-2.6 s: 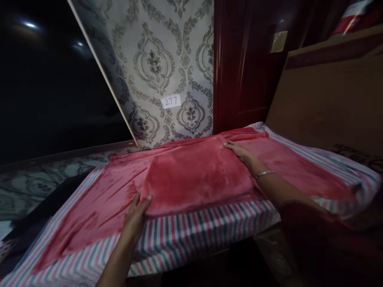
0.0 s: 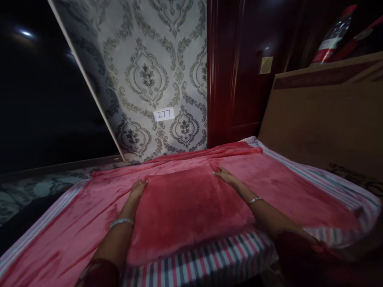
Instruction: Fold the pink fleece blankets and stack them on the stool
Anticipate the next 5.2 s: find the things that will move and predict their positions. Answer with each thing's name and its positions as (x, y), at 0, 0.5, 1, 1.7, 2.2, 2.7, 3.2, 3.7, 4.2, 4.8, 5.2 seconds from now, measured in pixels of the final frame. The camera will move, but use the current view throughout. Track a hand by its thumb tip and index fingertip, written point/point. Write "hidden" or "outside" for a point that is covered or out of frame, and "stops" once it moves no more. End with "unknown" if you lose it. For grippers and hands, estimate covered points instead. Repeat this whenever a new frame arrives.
folded pink fleece blanket: (187, 209) (185, 209) (184, 207) (187, 206) (187, 206) (189, 204) (188, 203) (186, 205) (187, 207) (188, 205) (189, 200)
right hand: (210, 170)/(209, 165) (210, 169)/(210, 166) (209, 164)/(206, 162) (204, 164)/(203, 166) (212, 163)/(212, 164) (214, 158)/(215, 162) (207, 161)/(211, 164) (212, 161)/(215, 165) unknown

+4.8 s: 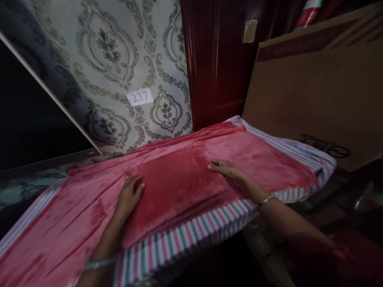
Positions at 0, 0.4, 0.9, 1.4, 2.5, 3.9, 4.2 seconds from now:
left hand: (142, 184)/(142, 177) (156, 203)/(157, 189) (139, 237)/(138, 214) (133, 239)/(131, 218) (132, 238)/(129, 220) (201, 200)/(206, 182) (207, 204)/(214, 184)
right hand: (208, 167)/(206, 167) (216, 179)/(212, 173) (222, 193)/(220, 180) (224, 196)/(224, 182) (224, 196)/(220, 182) (225, 200)/(218, 175) (227, 190)/(220, 177)

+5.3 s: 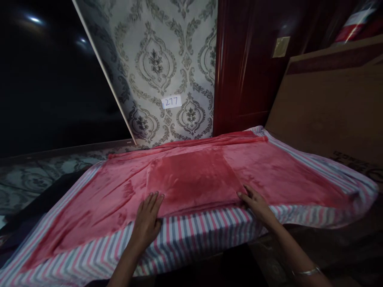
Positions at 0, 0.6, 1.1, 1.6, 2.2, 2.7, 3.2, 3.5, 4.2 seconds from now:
left hand: (153, 219)/(162, 197) (180, 163)/(176, 155) (184, 167)/(180, 161) (183, 167)/(177, 160) (165, 167)/(160, 163) (199, 195)/(196, 180) (197, 194)/(195, 181) (186, 204)/(185, 188) (174, 211)/(182, 194)
right hand: (238, 192)/(235, 184) (200, 158)/(201, 149) (200, 163)/(201, 157) (201, 164)/(202, 157) (201, 162)/(202, 156) (201, 183)/(199, 172) (203, 184)/(201, 174) (216, 195)/(213, 183) (225, 202)/(212, 186)

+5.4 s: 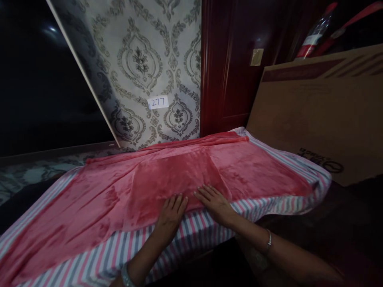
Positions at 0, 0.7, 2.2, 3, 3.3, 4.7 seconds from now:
left hand: (176, 211)/(187, 200) (187, 211)/(199, 201) (178, 169)/(176, 161) (187, 200)/(186, 184) (186, 203)/(185, 187) (142, 202)/(135, 192)
right hand: (207, 205)/(194, 196) (176, 172)/(173, 163) (188, 179)/(189, 168) (190, 179)/(190, 167) (191, 179)/(190, 168) (216, 184)/(211, 177)

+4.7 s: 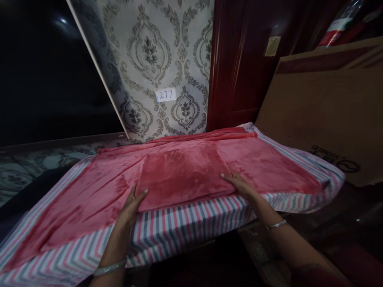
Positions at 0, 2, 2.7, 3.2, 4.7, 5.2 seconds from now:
folded pink fleece blanket: (184, 175) (183, 187) (184, 190) stops
left hand: (150, 189)/(143, 180) (144, 184)/(144, 181) (158, 167)/(154, 161) (168, 169)/(166, 162) (182, 194)/(177, 177) (181, 199)/(179, 182)
right hand: (221, 175)/(216, 169) (229, 157)/(227, 162) (213, 158)/(212, 152) (207, 157)/(209, 149) (179, 161)/(176, 154) (174, 166)/(171, 158)

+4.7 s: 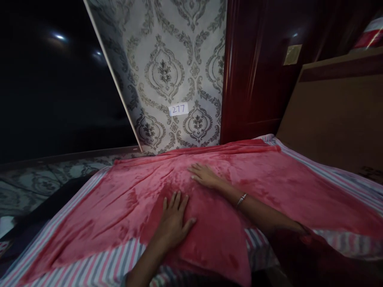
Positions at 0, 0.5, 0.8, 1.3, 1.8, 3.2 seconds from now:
left hand: (194, 217)/(189, 195) (193, 223)/(191, 201) (192, 223)/(190, 201) (185, 227)/(181, 205) (182, 223)/(179, 204) (229, 259)/(228, 220)
right hand: (191, 177)/(188, 169) (186, 181)/(183, 172) (184, 179)/(182, 171) (181, 174)/(179, 167) (182, 173)/(180, 166) (209, 172)/(206, 164)

